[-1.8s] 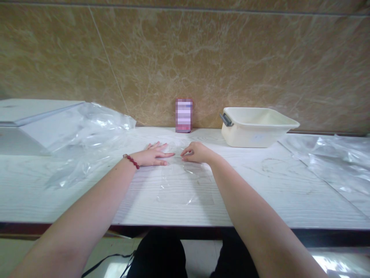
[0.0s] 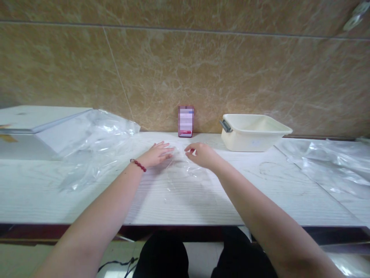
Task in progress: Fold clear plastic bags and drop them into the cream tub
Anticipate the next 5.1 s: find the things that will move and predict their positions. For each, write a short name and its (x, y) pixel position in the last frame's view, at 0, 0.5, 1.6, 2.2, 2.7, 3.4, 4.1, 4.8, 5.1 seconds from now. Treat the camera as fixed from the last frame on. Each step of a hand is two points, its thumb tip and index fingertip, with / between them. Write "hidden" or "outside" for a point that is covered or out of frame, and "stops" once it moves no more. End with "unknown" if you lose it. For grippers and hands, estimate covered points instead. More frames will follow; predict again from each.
clear plastic bag: (187, 175) (186, 174) (188, 158) stops
left hand: (172, 156)/(174, 150) (173, 157)/(177, 152) (181, 156)/(182, 153) (180, 156)/(178, 145) (177, 161)/(177, 156) (172, 147)/(171, 144) (177, 161)/(172, 155) (176, 162)/(173, 155) (177, 164)/(174, 156)
right hand: (186, 155)/(184, 153) (206, 207)/(204, 208) (197, 144)/(199, 144) (203, 154)/(203, 148) (203, 153)/(202, 148) (202, 153)/(201, 147) (202, 154)/(202, 148) (204, 154)/(205, 148) (208, 150)/(206, 147)

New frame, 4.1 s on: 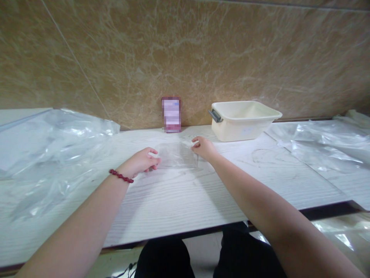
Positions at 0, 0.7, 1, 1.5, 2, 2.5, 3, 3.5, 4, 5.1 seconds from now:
clear plastic bag: (176, 154) (177, 155) (178, 155) (178, 155) (176, 159) (173, 160) stops
left hand: (164, 160)/(160, 154) (164, 162)/(160, 154) (164, 164)/(161, 155) (166, 168)/(163, 157) (167, 168)/(165, 157) (167, 169)/(164, 155) (160, 155)/(155, 150) (157, 147)/(156, 145) (160, 146)/(157, 140) (168, 156)/(170, 151)
right hand: (193, 149)/(192, 143) (195, 149)/(195, 142) (199, 144)/(197, 141) (197, 146)/(197, 140) (180, 155)/(179, 150) (172, 160)/(169, 151) stops

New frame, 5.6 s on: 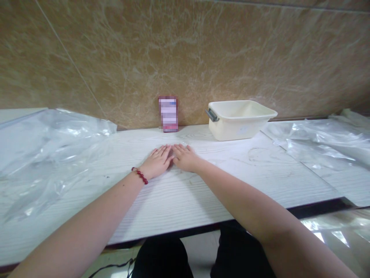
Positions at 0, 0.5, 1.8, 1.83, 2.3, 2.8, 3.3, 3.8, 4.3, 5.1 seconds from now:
left hand: (172, 158)/(170, 148) (173, 167)/(168, 147) unknown
right hand: (173, 158)/(172, 147) (178, 157)/(182, 144) (193, 162)/(192, 163) (193, 162)/(192, 163) (190, 160)/(188, 159) (195, 128)/(182, 141) (184, 150)/(181, 150) (186, 145)/(182, 143) (188, 144)/(190, 145) (188, 144)/(192, 145)

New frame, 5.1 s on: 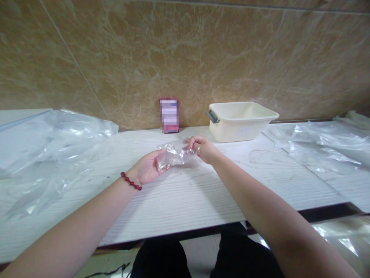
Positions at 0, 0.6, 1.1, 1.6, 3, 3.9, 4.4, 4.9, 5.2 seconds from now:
clear plastic bag: (177, 155) (173, 147) (173, 149) (174, 149) (176, 148) (175, 150) (178, 158) (171, 163) (170, 164)
left hand: (166, 151)/(173, 148) (161, 148)/(169, 141) (161, 149)/(169, 142) (164, 158)/(170, 141) (166, 153)/(168, 143) (163, 155)/(165, 139) (167, 163)/(171, 149) (170, 168)/(178, 151) (165, 166)/(170, 154)
right hand: (187, 145)/(191, 146) (184, 144)/(182, 143) (183, 154)/(183, 152) (184, 154)/(182, 147) (184, 148)/(189, 143) (190, 146)/(188, 145) (202, 144)/(192, 146) (172, 160)/(170, 152) (171, 163)/(171, 151)

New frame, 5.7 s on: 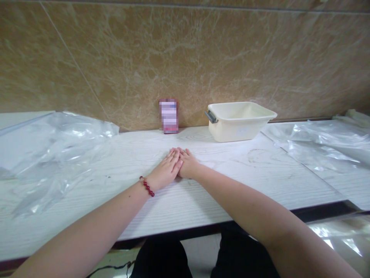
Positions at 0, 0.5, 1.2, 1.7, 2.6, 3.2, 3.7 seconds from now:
left hand: (182, 163)/(180, 152) (177, 165)/(176, 154) (172, 171)/(168, 157) (159, 162)/(162, 157) (162, 157)/(163, 156) (165, 158)/(164, 158) (166, 151)/(166, 147)
right hand: (174, 168)/(170, 153) (177, 163)/(174, 152) (185, 166)/(184, 151) (196, 161)/(195, 150) (178, 159)/(177, 154) (177, 157)/(177, 156) (173, 153)/(173, 154)

